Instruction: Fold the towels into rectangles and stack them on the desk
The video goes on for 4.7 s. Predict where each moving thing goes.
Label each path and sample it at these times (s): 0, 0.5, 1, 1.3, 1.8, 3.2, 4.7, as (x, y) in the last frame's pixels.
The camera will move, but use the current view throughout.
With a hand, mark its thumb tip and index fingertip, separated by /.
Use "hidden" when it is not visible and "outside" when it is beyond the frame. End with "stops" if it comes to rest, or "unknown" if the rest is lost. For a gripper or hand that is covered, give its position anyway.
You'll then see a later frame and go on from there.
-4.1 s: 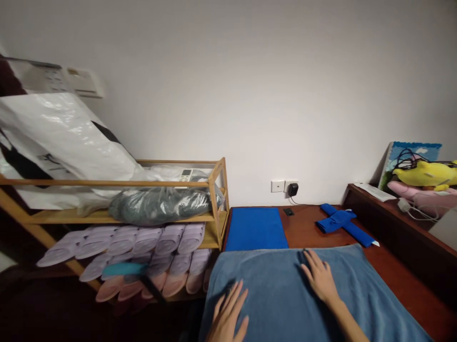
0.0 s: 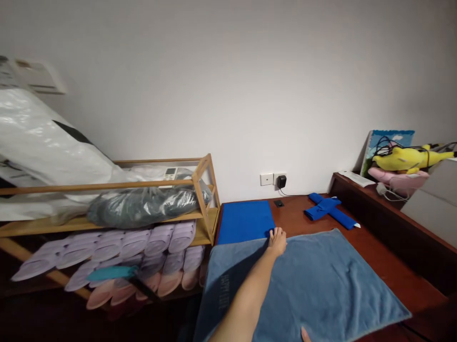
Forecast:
grey-blue HAPPY LIFE towel: (293, 285) (295, 303) (287, 291) (262, 277) (256, 252) outside (250, 278)
left hand: (290, 241)/(288, 233) (277, 217)/(275, 218) (217, 228)/(211, 223) (197, 220)/(198, 215) (205, 214)/(204, 209) outside (234, 292)/(235, 266)
right hand: (321, 295)/(316, 284) (364, 338)/(366, 341) (379, 259)/(378, 255) (338, 235)/(337, 219) (312, 217)/(313, 211) (342, 311)/(354, 309) (268, 280)/(271, 257)

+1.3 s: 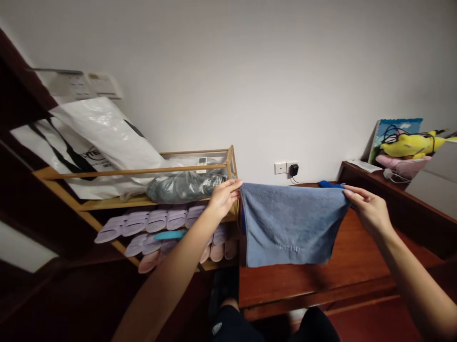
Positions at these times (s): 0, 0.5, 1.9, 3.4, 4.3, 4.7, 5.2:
grey-blue HAPPY LIFE towel: (291, 221) (283, 212) (289, 281) (273, 240) (276, 248) stops
left hand: (245, 184)/(242, 183) (244, 185)/(242, 182) (227, 248)/(222, 255) (262, 248)/(262, 230) (253, 298)/(264, 279) (247, 291)/(258, 284) (247, 306)/(252, 300)
right hand: (346, 193)/(345, 186) (326, 186)/(325, 184) (348, 241)/(357, 244) (288, 243)/(289, 227) (322, 274)/(312, 267) (329, 281)/(317, 275) (325, 294)/(318, 287)

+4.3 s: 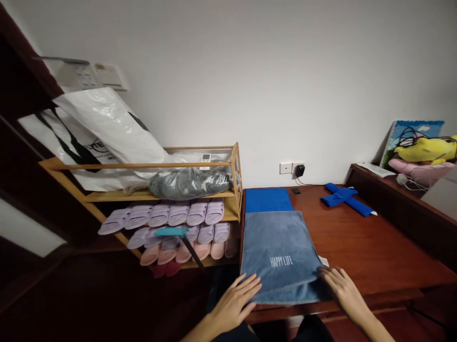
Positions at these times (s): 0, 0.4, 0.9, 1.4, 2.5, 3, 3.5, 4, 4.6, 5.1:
grey-blue HAPPY LIFE towel: (278, 253) (279, 253) (278, 254) (277, 256) (270, 242) (277, 261) (281, 264) (285, 257) (281, 248) (277, 235)
bright blue towel: (268, 200) (268, 200) (268, 200) (268, 200) (268, 200) (270, 223) stops
left hand: (253, 304)/(265, 286) (247, 296)/(258, 290) (246, 312)/(252, 307) (268, 281)/(268, 256) (256, 223)/(253, 213) (259, 262)/(256, 243) (247, 255)/(245, 251) (230, 243)/(225, 243) (226, 214)/(221, 213) (240, 195)/(236, 196)
right hand: (327, 284)/(317, 275) (334, 292)/(321, 284) (329, 306)/(322, 297) (298, 266)/(296, 248) (282, 225)/(287, 215) (295, 260)/(298, 246) (313, 254)/(318, 255) (345, 250)/(342, 247) (345, 215)/(344, 211) (319, 196)/(318, 199)

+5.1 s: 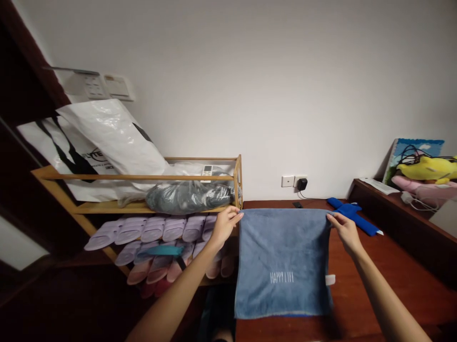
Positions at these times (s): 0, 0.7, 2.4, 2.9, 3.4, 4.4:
grey-blue HAPPY LIFE towel: (283, 261) (280, 261) hidden hidden (277, 246) (273, 224)
bright blue towel: (289, 316) (289, 316) hidden hidden (276, 286) (276, 251)
left hand: (245, 214)/(240, 214) (255, 215)/(252, 211) unknown
right hand: (328, 216)/(327, 219) (303, 218)/(304, 216) unknown

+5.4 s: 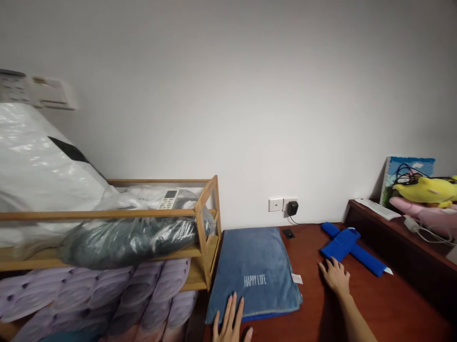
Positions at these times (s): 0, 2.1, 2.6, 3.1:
grey-blue HAPPY LIFE towel: (253, 269) (254, 282) stops
bright blue towel: (341, 244) outside outside outside
right hand: (321, 264)/(325, 261) outside (276, 302)/(275, 308) outside

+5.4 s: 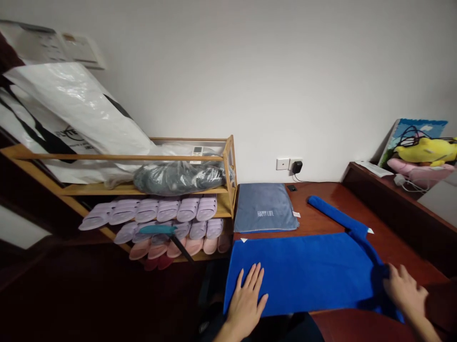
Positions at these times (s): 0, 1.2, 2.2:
bright blue towel: (307, 274) (296, 276) (292, 250)
left hand: (266, 294)/(267, 270) (234, 255)/(228, 261) (231, 215)/(231, 217)

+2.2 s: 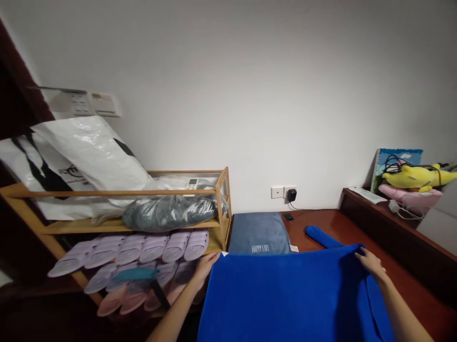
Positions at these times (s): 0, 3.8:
bright blue towel: (293, 296) (305, 297)
left hand: (223, 253)/(223, 255) (290, 254)/(287, 249)

